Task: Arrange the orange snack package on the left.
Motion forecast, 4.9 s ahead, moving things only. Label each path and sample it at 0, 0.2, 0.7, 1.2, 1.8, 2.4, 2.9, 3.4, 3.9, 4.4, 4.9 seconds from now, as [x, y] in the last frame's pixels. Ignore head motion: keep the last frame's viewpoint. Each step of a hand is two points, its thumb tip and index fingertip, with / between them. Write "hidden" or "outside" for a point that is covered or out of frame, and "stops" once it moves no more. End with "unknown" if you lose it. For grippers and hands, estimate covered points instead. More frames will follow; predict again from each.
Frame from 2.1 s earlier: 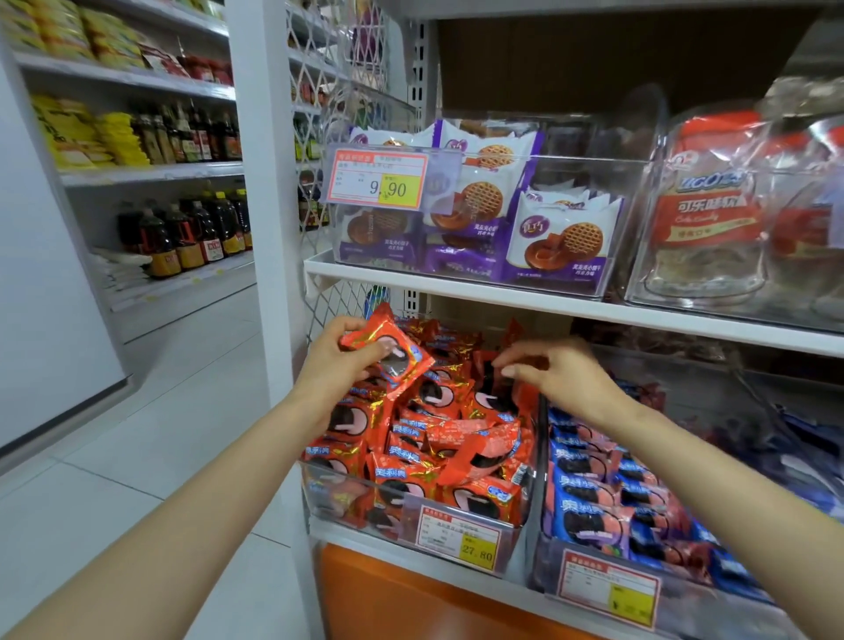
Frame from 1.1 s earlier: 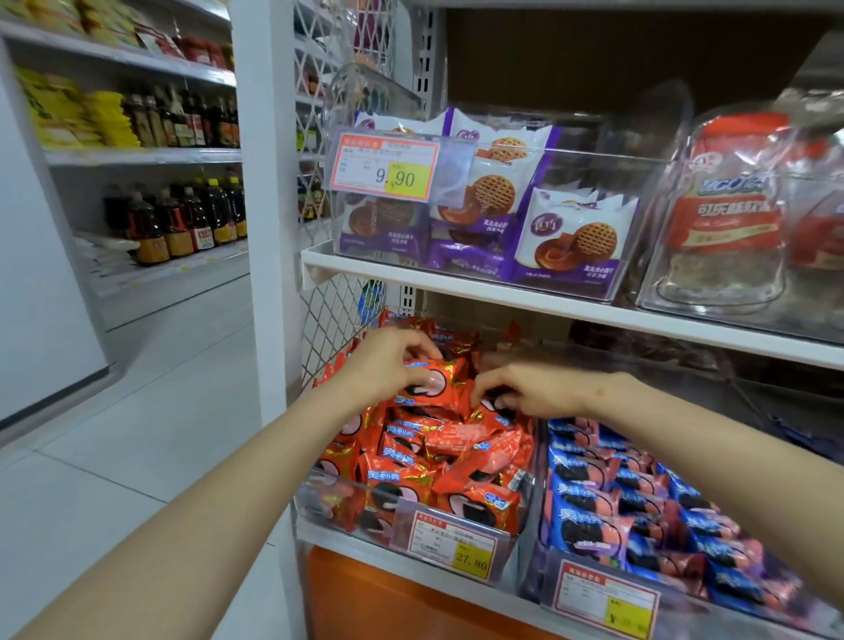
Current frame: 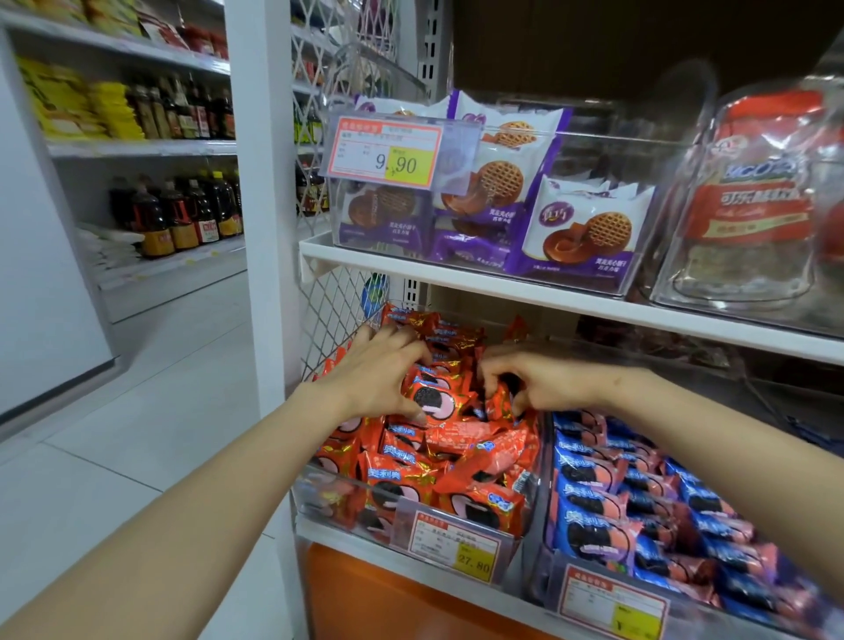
orange Oreo snack packet: [498, 401] [500, 395] [493, 335] [431, 361] [421, 389] [429, 417] [430, 416] [429, 424] [429, 424] [429, 424] hidden
orange Oreo snack packet: [488, 458] [488, 458] [488, 458] [488, 458] [466, 443] [557, 362] [557, 365] [507, 375] [521, 371] [513, 392] [512, 392]
orange Oreo snack packet: [458, 435] [458, 435] [458, 435] [458, 435] [458, 435] [458, 435] [458, 435] [466, 377] [417, 403] [397, 376] [425, 433]
left hand: [431, 416]/[432, 352] [430, 407]/[427, 350] [439, 389]/[429, 357] [416, 365]/[411, 341] [415, 388]/[404, 364] [427, 402]/[431, 374] [431, 418]/[414, 376] [471, 386]/[467, 366] [405, 397]/[402, 369] [404, 373]/[405, 346] [415, 431]/[413, 391]
right hand: [511, 415]/[493, 398] [506, 414]/[479, 395] [493, 332]/[501, 301] [465, 369]/[470, 348] [458, 467]/[435, 405] [535, 382]/[539, 347] [538, 377]/[542, 342] [493, 380]/[489, 364] [508, 367]/[509, 341] [497, 393]/[496, 377] [500, 393]/[502, 373]

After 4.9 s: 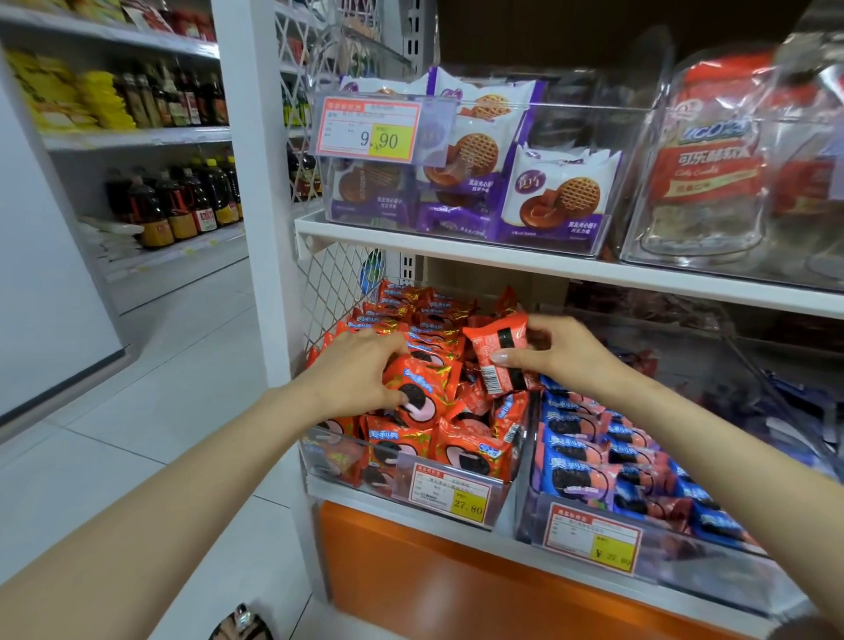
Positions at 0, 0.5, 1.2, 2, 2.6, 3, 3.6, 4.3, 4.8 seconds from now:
orange Oreo snack packet: [500, 354] [503, 356] [497, 345] [380, 336] [359, 333] [364, 331] [370, 332] [373, 327] [359, 329]
orange Oreo snack packet: hidden hidden hidden [485, 329] [469, 283] [443, 306] [408, 294] [391, 302] [391, 302]
left hand: [412, 394]/[409, 358] [408, 387]/[417, 360] [455, 362]/[439, 321] [383, 340]/[372, 336] [364, 332]/[351, 330] [368, 329]/[356, 330] [375, 331]/[364, 333] [378, 324]/[366, 326] [365, 326]/[354, 329]
right hand: [488, 355]/[490, 337] [490, 355]/[489, 337] [485, 354]/[479, 328] [480, 327]/[481, 300] [484, 297]/[474, 280] [460, 334]/[438, 320] [420, 302]/[427, 290] [515, 348]/[488, 321] [517, 339]/[500, 319]

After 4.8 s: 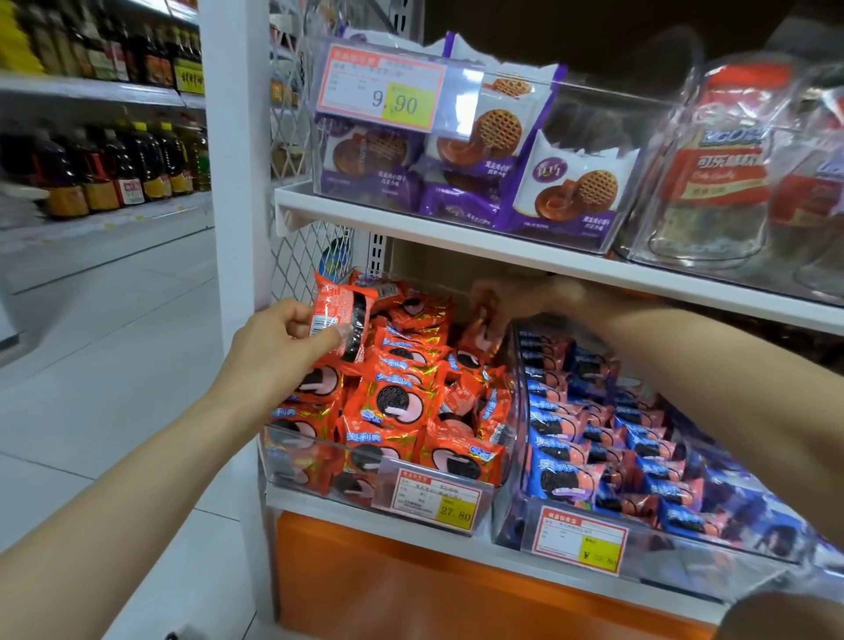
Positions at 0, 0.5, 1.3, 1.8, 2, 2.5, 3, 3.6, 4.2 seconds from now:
orange Oreo snack packet: [342, 319] [362, 320] [376, 321] [484, 308] [507, 306] [513, 297] [496, 294] [470, 306] [474, 324]
orange Oreo snack packet: [380, 290] [380, 290] hidden hidden hidden [407, 298] [381, 295] [384, 266] [409, 285]
left hand: [349, 316]/[336, 319] [368, 317]/[356, 319] [383, 322]/[371, 324] [478, 304]/[456, 294] [454, 294]/[438, 284] [419, 324]/[404, 283] [364, 306]/[358, 279] [385, 267]/[374, 257] [409, 285]/[407, 277]
right hand: [492, 338]/[476, 316] [484, 311]/[471, 298] [480, 305]/[466, 279] [489, 326]/[476, 305] [530, 309]/[514, 296] [508, 290]/[512, 279] [496, 291]/[495, 282] [470, 312]/[481, 298] [475, 298]/[472, 288]

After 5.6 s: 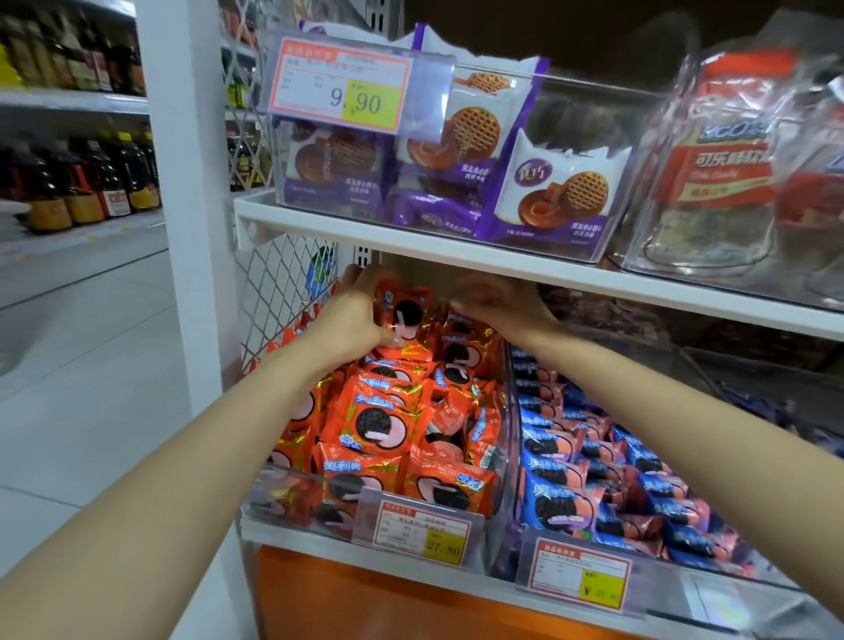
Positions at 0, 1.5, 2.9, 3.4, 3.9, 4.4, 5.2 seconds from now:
orange Oreo snack packet: [404, 314] [445, 307] [415, 319] [427, 320] [472, 326] [455, 351] [463, 376]
orange Oreo snack packet: [459, 375] [498, 316] [462, 357] [463, 363] [465, 366] hidden hidden
left hand: [401, 343]/[396, 276] [445, 327]/[433, 276] [419, 303]/[404, 282] [429, 309]/[422, 283] [468, 317]/[457, 296] [402, 310]/[412, 303] [438, 334]/[437, 327]
right hand: [438, 307]/[449, 289] [504, 320]/[521, 306] [460, 359]/[465, 327] [460, 339]/[461, 324] [480, 313]/[486, 282] [455, 337]/[470, 323] [465, 376]/[474, 353]

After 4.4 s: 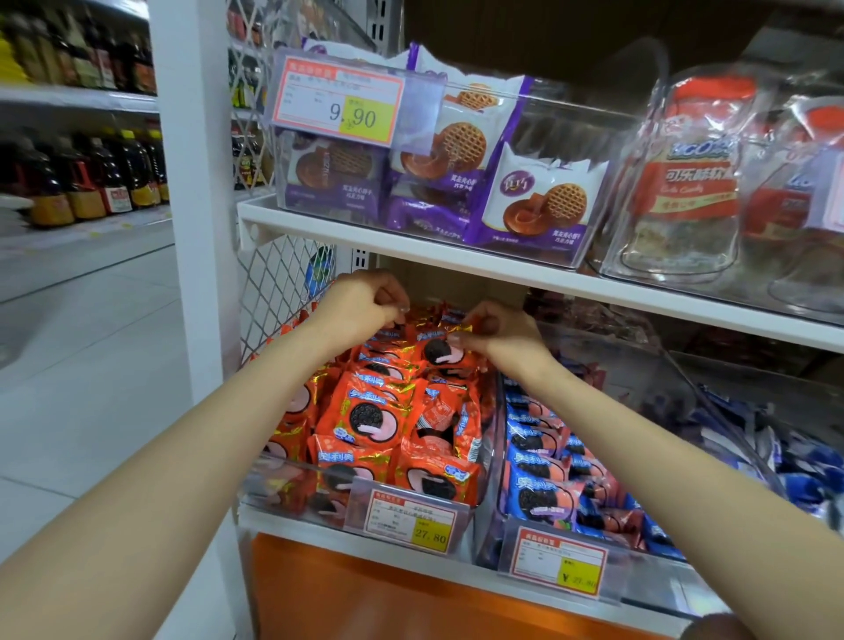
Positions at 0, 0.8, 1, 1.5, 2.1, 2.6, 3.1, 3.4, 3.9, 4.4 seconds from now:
orange Oreo snack packet: [444, 350] [451, 374] [456, 377] [456, 377] [456, 377] [456, 377] [456, 377] [456, 377] [456, 377] hidden
orange Oreo snack packet: [438, 410] [438, 410] [438, 410] [438, 410] [444, 415] [463, 325] [392, 345] [406, 351] [409, 354] hidden
orange Oreo snack packet: [468, 425] [468, 425] [468, 425] [471, 335] [398, 329] hidden hidden hidden hidden hidden
orange Oreo snack packet: hidden hidden hidden hidden hidden [445, 424] [445, 424] [441, 424] [437, 424] [462, 354]
left hand: [396, 310]/[406, 303] [430, 333]/[429, 327] [430, 341]/[432, 333] [471, 356]/[471, 326] [409, 349]/[384, 313] [465, 344]/[462, 305] [371, 313]/[349, 309] [418, 352]/[416, 327] [406, 403]/[418, 377] [436, 355]/[448, 322]
right hand: [447, 336]/[461, 324] [455, 374]/[465, 352] [475, 368]/[458, 351] [490, 325]/[493, 313] [446, 399]/[449, 393] [500, 313]/[506, 304] [468, 362]/[458, 359] [451, 422]/[440, 414] [442, 457]/[419, 422] [464, 355]/[462, 334]

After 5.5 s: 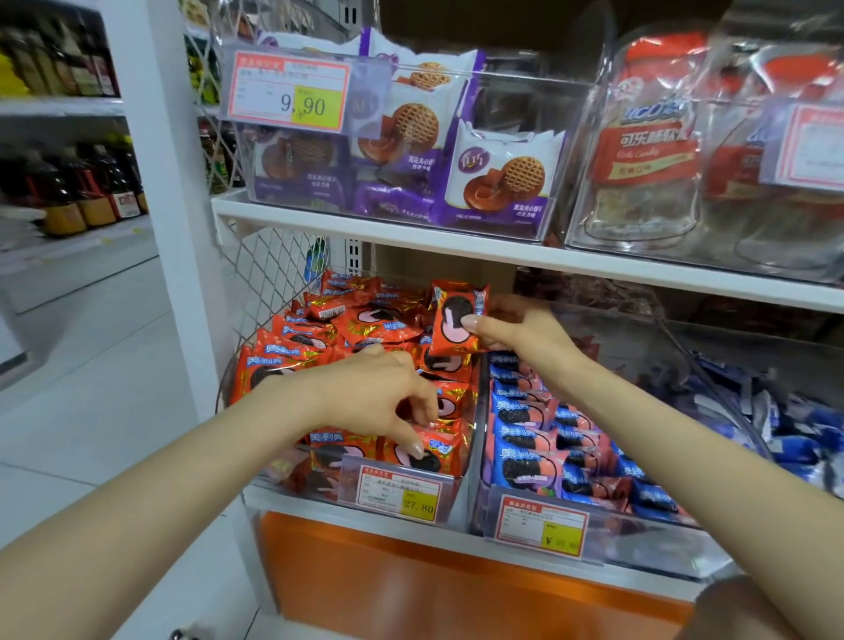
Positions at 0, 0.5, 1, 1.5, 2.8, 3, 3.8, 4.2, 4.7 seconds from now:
orange Oreo snack packet: [456, 318] [455, 342] [434, 407] [431, 418] hidden hidden hidden hidden hidden
orange Oreo snack packet: [429, 451] [407, 348] [333, 365] [343, 348] [327, 362] [370, 364] [308, 340] [293, 339] [283, 340]
orange Oreo snack packet: hidden [424, 445] [424, 445] [424, 445] [445, 390] [447, 362] [447, 376] [430, 427] [437, 439]
left hand: [430, 452]/[442, 419] [402, 347]/[401, 329] [336, 361]/[318, 345] [334, 342]/[317, 329] [321, 357]/[303, 350] [360, 361]/[362, 375] [305, 332]/[296, 347] [287, 328]/[286, 339] [278, 328]/[278, 336]
right hand: [460, 317]/[465, 303] [449, 348]/[462, 330] [431, 411]/[432, 379] [428, 413]/[423, 388] [451, 380]/[452, 385] [458, 357]/[459, 366] [435, 391]/[441, 362] [420, 445]/[435, 411] [420, 451]/[432, 401]

